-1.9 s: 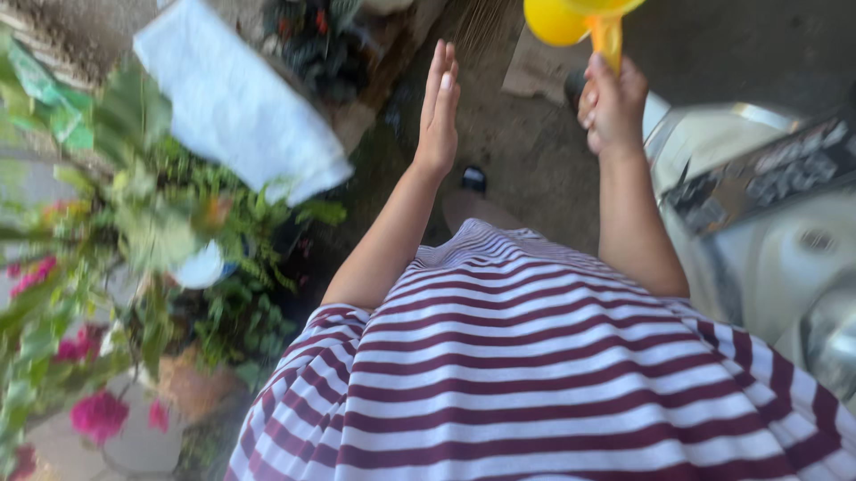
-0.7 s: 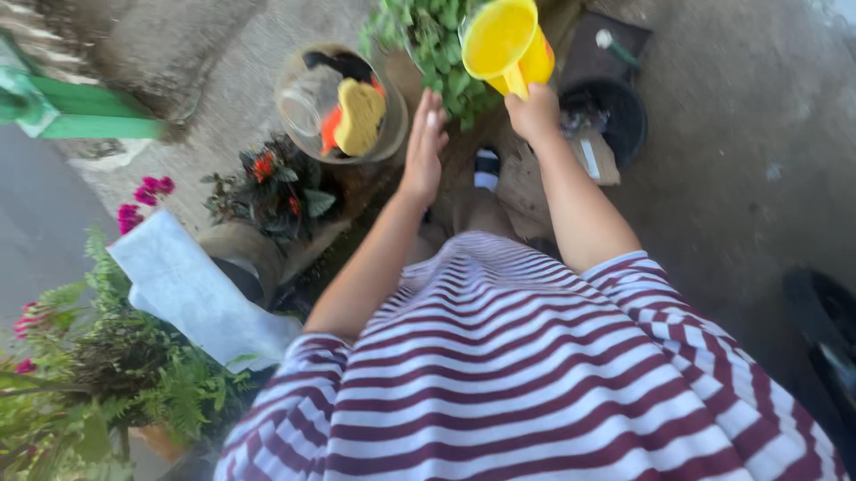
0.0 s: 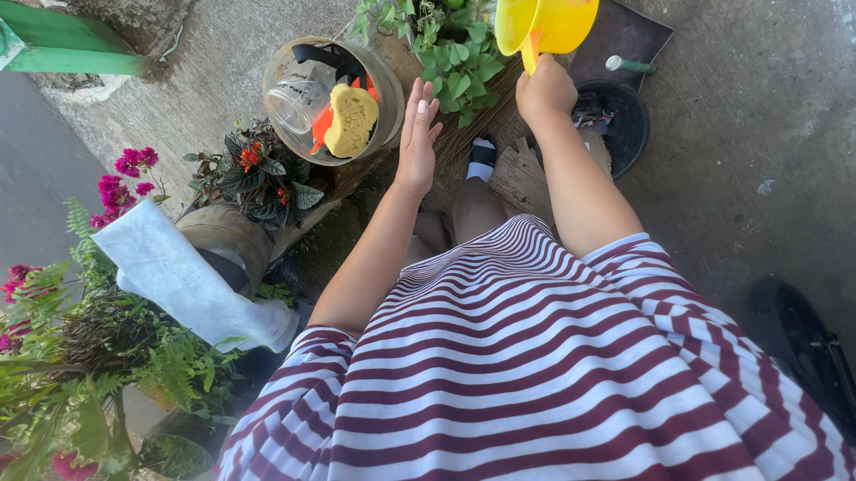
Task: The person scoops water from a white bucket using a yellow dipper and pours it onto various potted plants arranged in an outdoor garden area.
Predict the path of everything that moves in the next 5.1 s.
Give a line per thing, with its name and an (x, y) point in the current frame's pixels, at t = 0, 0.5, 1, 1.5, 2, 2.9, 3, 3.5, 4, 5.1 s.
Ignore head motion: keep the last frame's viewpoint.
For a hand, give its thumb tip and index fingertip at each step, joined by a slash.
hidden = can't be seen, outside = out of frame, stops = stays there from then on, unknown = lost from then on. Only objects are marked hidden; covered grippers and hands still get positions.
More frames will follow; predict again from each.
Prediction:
yellow plastic dipper: (543, 23) (544, 18) outside outside outside (486, 14) (451, 28) (102, 410) outside outside
left hand: (420, 103)/(417, 79) (433, 95)/(430, 71) (428, 95)/(423, 71) (488, 42)/(482, 19) (474, 58)/(461, 39) (331, 184)/(323, 152) (290, 224)/(283, 192) (169, 455)/(153, 442) outside outside
right hand: (523, 76)/(540, 71) (526, 83)/(543, 78) (515, 33)/(530, 29) (574, 40)/(571, 49) (562, 57)/(561, 27) (463, 101)/(473, 74) (432, 107)/(435, 93) (176, 415)/(165, 406) outside outside

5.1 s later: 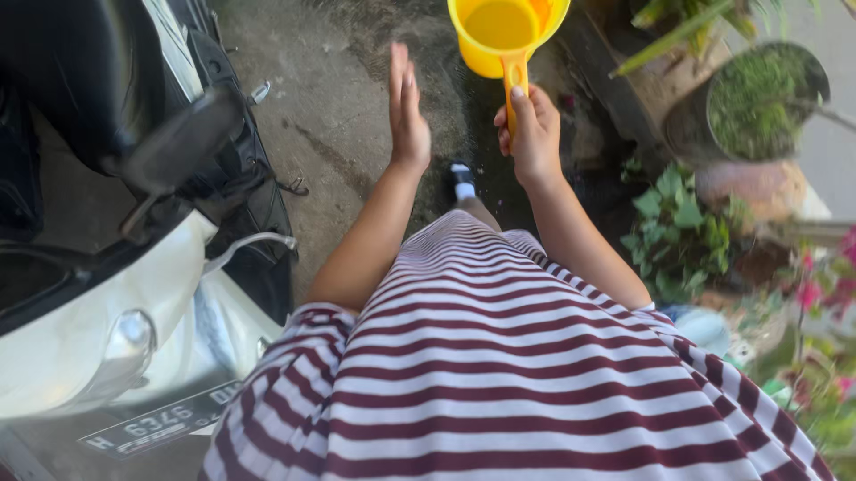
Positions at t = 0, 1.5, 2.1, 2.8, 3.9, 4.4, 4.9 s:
yellow plastic dipper: (506, 32) outside outside outside outside outside (460, 185)
left hand: (406, 79)/(392, 45) outside outside outside outside outside (611, 73)/(623, 117)
right hand: (519, 88)/(504, 91) outside outside outside outside outside (468, 188)/(468, 185)

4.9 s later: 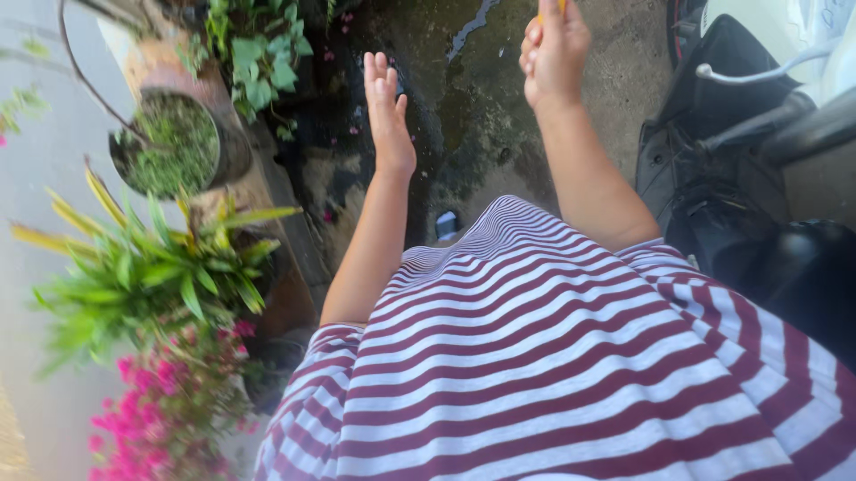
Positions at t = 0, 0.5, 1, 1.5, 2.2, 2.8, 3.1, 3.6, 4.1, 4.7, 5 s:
yellow plastic dipper: (556, 7) outside outside outside outside outside outside outside outside outside outside
left hand: (380, 82)/(365, 55) outside outside outside outside outside outside outside outside outside outside
right hand: outside/(544, 9) outside outside outside outside outside outside outside outside outside outside

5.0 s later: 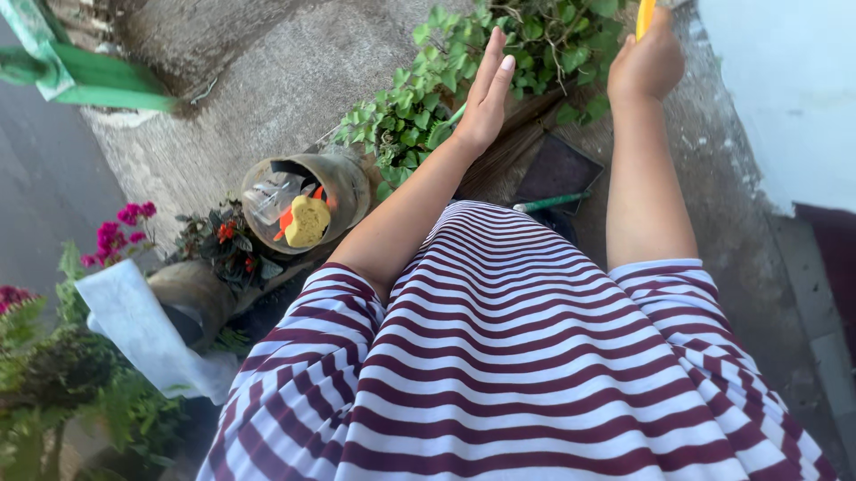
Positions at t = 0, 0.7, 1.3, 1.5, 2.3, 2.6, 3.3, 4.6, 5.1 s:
yellow plastic dipper: (646, 15) (407, 11) (51, 365) (18, 472) outside outside outside outside outside
left hand: (507, 63)/(494, 30) (268, 188)/(255, 158) (88, 448)/(79, 421) outside outside outside outside outside outside
right hand: (633, 40)/(659, 13) (403, 77)/(410, 66) (120, 377)/(124, 364) (59, 473)/(73, 459) outside outside outside outside outside

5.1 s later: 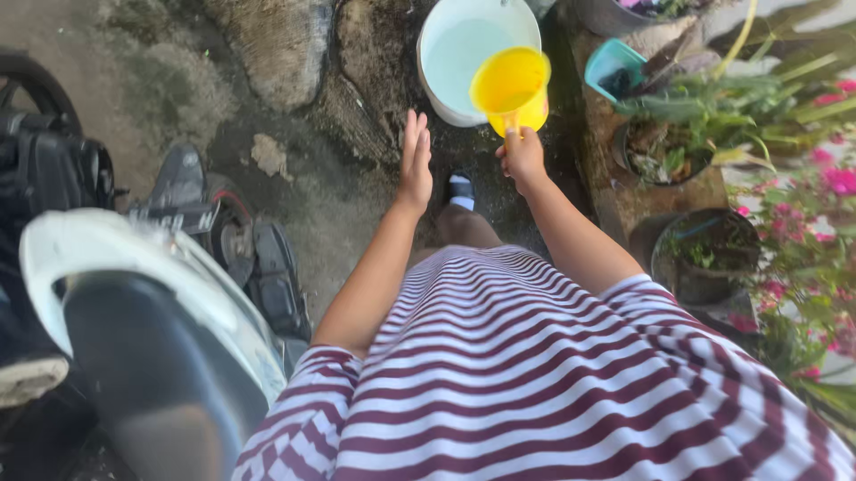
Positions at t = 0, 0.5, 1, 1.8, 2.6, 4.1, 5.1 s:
yellow plastic dipper: (511, 90) (490, 44) (458, 58) outside outside outside hidden
left hand: (419, 133)/(410, 112) (425, 58)/(420, 49) (404, 58)/(395, 48) outside outside outside outside
right hand: (510, 127)/(507, 133) (482, 80)/(486, 81) (470, 83)/(482, 80) outside outside outside unknown

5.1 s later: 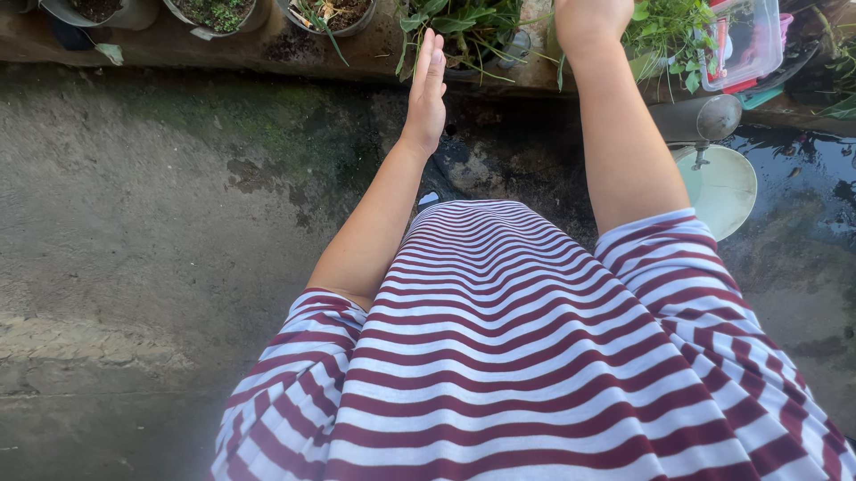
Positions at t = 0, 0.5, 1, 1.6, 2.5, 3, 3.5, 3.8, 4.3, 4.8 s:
yellow plastic dipper: hidden hidden hidden (803, 205) (683, 178) (787, 185) (813, 104) (628, 90) (383, 70) outside
left hand: (433, 57)/(428, 29) (422, 58)/(415, 28) (512, 81)/(504, 53) (769, 176)/(758, 153) (730, 177)/(718, 160) (777, 167)/(759, 152) (761, 122)/(740, 97) (573, 136)/(559, 99) (284, 179)/(280, 136) (186, 38)/(195, 17)

